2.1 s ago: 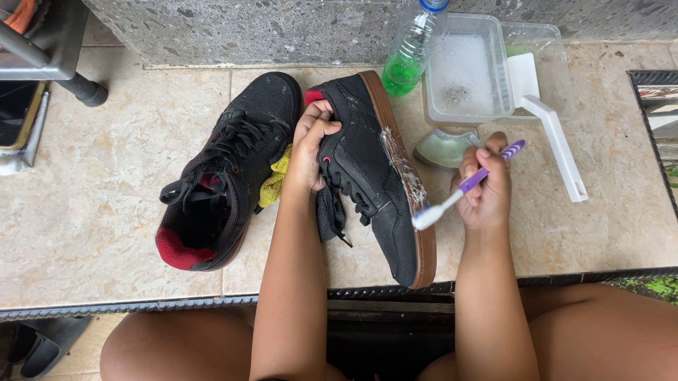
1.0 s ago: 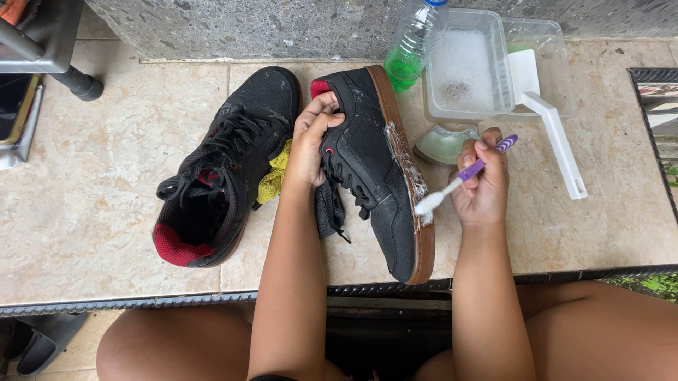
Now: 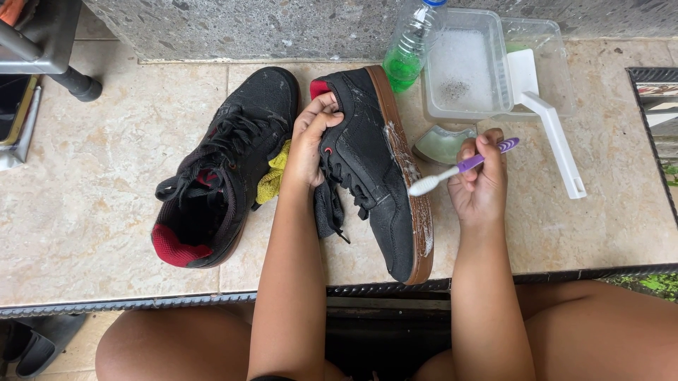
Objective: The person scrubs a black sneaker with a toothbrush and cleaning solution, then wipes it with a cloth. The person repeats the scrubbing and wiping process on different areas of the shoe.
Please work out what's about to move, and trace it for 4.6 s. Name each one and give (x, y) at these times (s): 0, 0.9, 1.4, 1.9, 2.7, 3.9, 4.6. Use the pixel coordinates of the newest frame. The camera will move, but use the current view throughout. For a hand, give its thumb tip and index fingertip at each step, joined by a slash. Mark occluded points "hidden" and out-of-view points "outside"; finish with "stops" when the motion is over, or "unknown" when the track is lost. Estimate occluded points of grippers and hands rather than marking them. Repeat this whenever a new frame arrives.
black sneaker with brown sole: (375, 174) (375, 173) (375, 173) (376, 174) (373, 191) stops
purple and white toothbrush: (464, 166) (473, 171) (466, 171) (454, 143) (460, 143) (462, 158) (451, 152)
left hand: (339, 117)/(343, 97) (337, 117)/(338, 100) (338, 116)/(338, 101) (337, 117)/(337, 101) (344, 122)/(353, 112) (342, 122)/(352, 112) (327, 108)/(341, 96)
right hand: (481, 139)/(488, 144) (489, 143)/(499, 149) (481, 140)/(490, 147) (483, 130)/(482, 135) (482, 141)/(472, 137) (482, 150)/(468, 152) (465, 140)/(447, 142)

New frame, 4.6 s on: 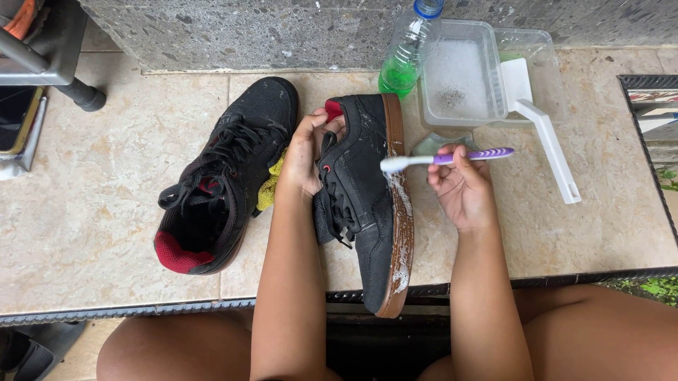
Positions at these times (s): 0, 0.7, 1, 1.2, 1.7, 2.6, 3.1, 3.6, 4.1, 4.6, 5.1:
left hand: (326, 117)/(340, 105) (330, 122)/(329, 102) (339, 125)/(327, 98) (347, 147)/(329, 100) (341, 150)/(323, 102) stops
right hand: (461, 147)/(444, 149) (469, 150)/(451, 148) (465, 150)/(448, 152) (463, 152)/(444, 154) (462, 153)/(444, 155) (469, 144)/(454, 147) (469, 142)/(452, 143) (460, 147)/(442, 152) (454, 155)/(438, 163) (462, 154)/(448, 164) (471, 144)/(457, 150)

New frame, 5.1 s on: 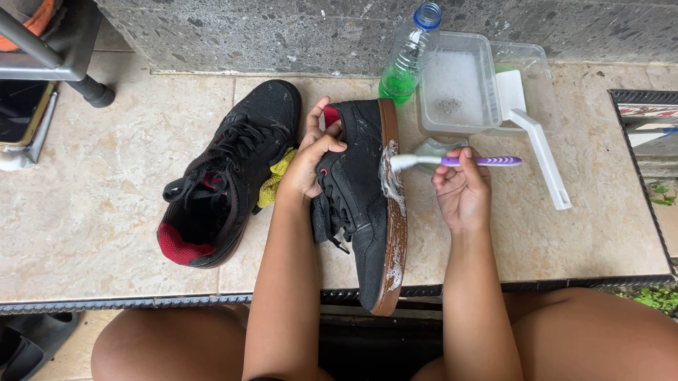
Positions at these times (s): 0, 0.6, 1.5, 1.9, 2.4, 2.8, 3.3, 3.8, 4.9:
purple and white toothbrush: (454, 161) (446, 169) (439, 166) (438, 166) (440, 159) (437, 164) (439, 164) (438, 165) (442, 159)
right hand: (466, 150)/(452, 155) (457, 156)/(443, 163) (449, 153)/(437, 158) (450, 154)/(436, 159) (452, 149)/(438, 151) (448, 155)/(433, 157) (448, 154)/(436, 157) (450, 153)/(436, 157) (455, 148)/(442, 152)

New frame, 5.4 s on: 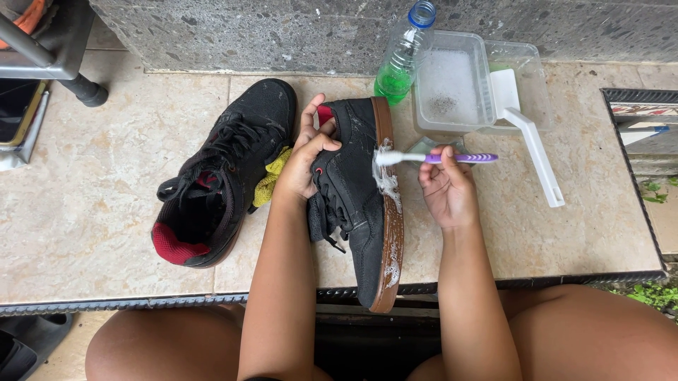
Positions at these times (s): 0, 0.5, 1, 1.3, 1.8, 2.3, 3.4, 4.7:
purple and white toothbrush: (436, 159) (439, 162) (444, 150) (440, 157) (442, 153) (437, 154) (425, 174) (412, 168)
right hand: (447, 149)/(436, 153) (450, 148)/(437, 155) (458, 144)/(441, 144) (456, 145)/(440, 149) (456, 145)/(441, 146) (451, 145)/(434, 147) (433, 162)/(422, 164) (421, 165)/(420, 160)

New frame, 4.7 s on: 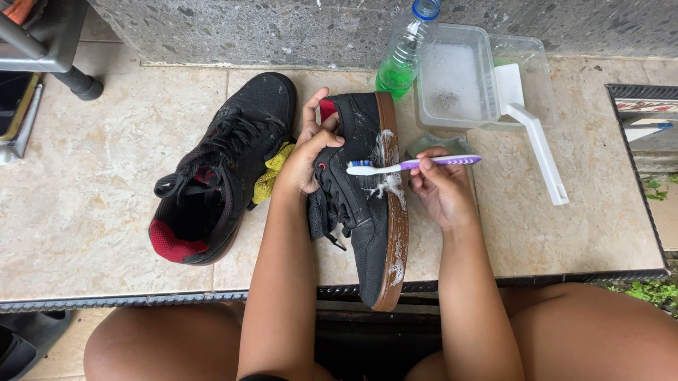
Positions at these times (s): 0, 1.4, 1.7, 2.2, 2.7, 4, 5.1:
purple and white toothbrush: (414, 164) (431, 155) (426, 159) (419, 169) (425, 166) (427, 161) (460, 150)
left hand: (340, 144)/(326, 94) (341, 142)/(327, 94) (341, 143)/(326, 94) (344, 143)/(328, 91) (338, 120)/(320, 85) (331, 128)/(322, 83) (330, 134)/(322, 88)
right hand: (424, 161)/(423, 156) (443, 145)/(432, 146) (431, 150)/(427, 149) (428, 153)/(415, 160) (434, 151)/(423, 158) (437, 147)/(425, 152) (475, 140)/(461, 143)

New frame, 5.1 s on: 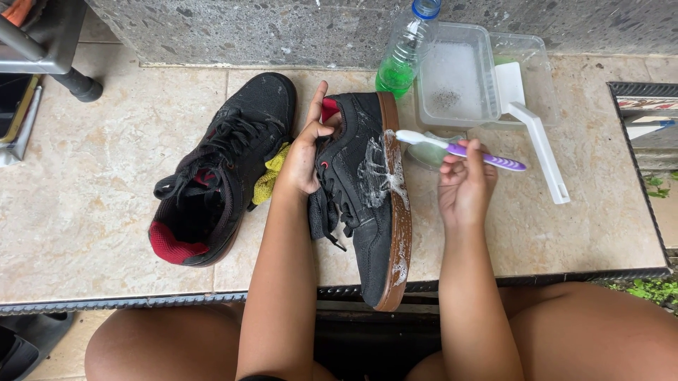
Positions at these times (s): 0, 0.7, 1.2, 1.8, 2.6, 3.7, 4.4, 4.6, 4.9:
purple and white toothbrush: (461, 150) (428, 166) (430, 161) (417, 175) (413, 174) (489, 159) (429, 164) (423, 168) (421, 163)
left hand: (330, 135)/(322, 88) (333, 137)/(323, 88) (334, 137)/(323, 89) (334, 138)/(324, 90) (339, 132)/(320, 89) (334, 133)/(317, 88) (341, 137)/(335, 87) stops
right hand: (476, 140)/(462, 143) (430, 161)/(438, 161) (437, 157)/(436, 158) (423, 170)/(423, 169) (419, 169)/(416, 170) (502, 145)/(485, 153) (450, 150)/(432, 155) (447, 147)/(426, 156) (439, 148)/(424, 155)

